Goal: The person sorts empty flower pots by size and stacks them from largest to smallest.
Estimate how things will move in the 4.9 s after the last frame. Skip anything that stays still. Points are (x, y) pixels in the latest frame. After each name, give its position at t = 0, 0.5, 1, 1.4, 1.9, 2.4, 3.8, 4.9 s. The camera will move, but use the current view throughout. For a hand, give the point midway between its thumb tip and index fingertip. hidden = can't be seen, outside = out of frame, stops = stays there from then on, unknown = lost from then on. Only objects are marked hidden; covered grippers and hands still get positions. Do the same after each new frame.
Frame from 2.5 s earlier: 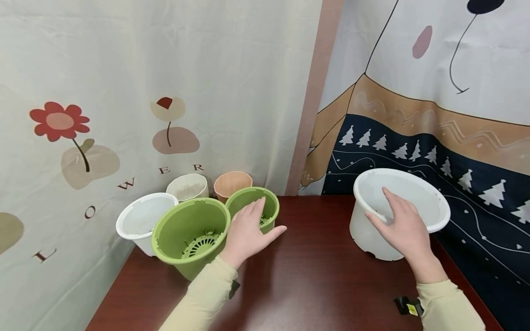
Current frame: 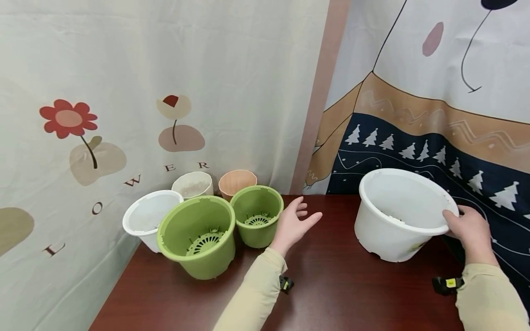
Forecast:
large white plastic flower pot: hidden hidden (390, 215) (375, 211) (356, 212) (337, 216) (317, 227) (317, 229)
left hand: (305, 205) (312, 203) (317, 203) (316, 199) (309, 195) (288, 198) (269, 206) (258, 203)

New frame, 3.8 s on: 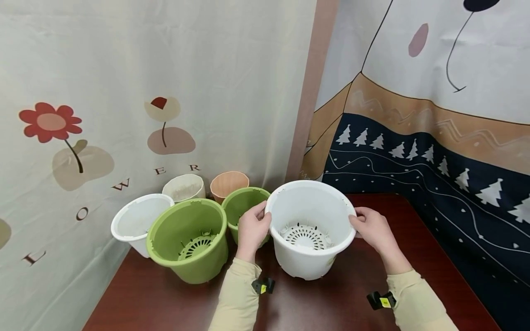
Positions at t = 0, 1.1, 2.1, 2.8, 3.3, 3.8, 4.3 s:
left hand: (261, 207) (250, 205) (218, 200) (188, 204) (164, 211) (147, 221) (147, 228)

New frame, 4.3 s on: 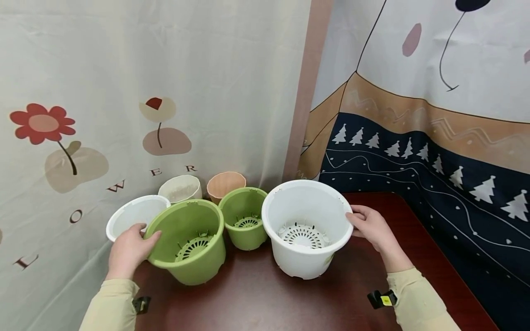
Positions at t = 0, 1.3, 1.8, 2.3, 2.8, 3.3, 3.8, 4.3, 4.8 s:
large green plastic flower pot: (186, 241) (187, 242) (183, 240) (180, 231) (173, 221) (169, 207) (186, 192) (202, 178) (228, 170)
left hand: (143, 230) (138, 236) (134, 236) (130, 227) (120, 215) (115, 202) (133, 186) (150, 169) (176, 157)

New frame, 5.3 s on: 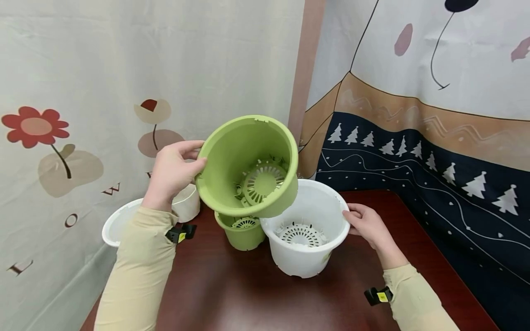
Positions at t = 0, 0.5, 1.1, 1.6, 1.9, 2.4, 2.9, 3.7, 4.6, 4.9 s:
large green plastic flower pot: (248, 167) (275, 171) (295, 185) (301, 197) (303, 202) (304, 208) (304, 211) stops
left hand: (199, 152) (226, 151) (248, 163) (257, 174) (261, 180) (265, 189) (264, 192) (266, 191) (261, 187) (258, 190)

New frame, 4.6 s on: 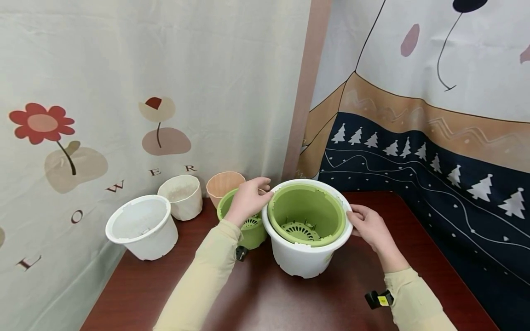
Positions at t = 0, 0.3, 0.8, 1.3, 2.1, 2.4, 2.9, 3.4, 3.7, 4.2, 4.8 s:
left hand: (264, 186) (261, 189) (249, 193) (230, 194) (214, 201) (215, 205) (216, 208) (216, 208) (215, 209) (212, 211) (206, 211)

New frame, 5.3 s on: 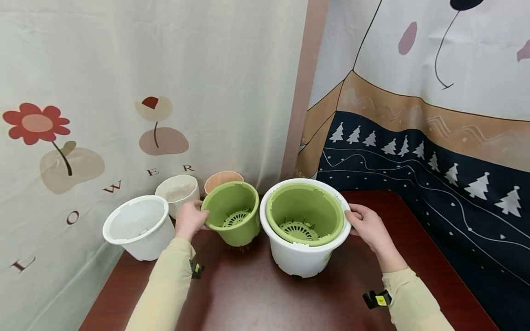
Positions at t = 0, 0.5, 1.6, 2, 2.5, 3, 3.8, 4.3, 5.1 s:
small green plastic flower pot: (232, 213) (229, 206) (229, 179) (230, 167) (243, 162) (258, 160) (286, 169) (296, 180) (301, 197)
left hand: (198, 208) (193, 202) (189, 174) (189, 164) (201, 157) (216, 152) (245, 156) (255, 165) (264, 181)

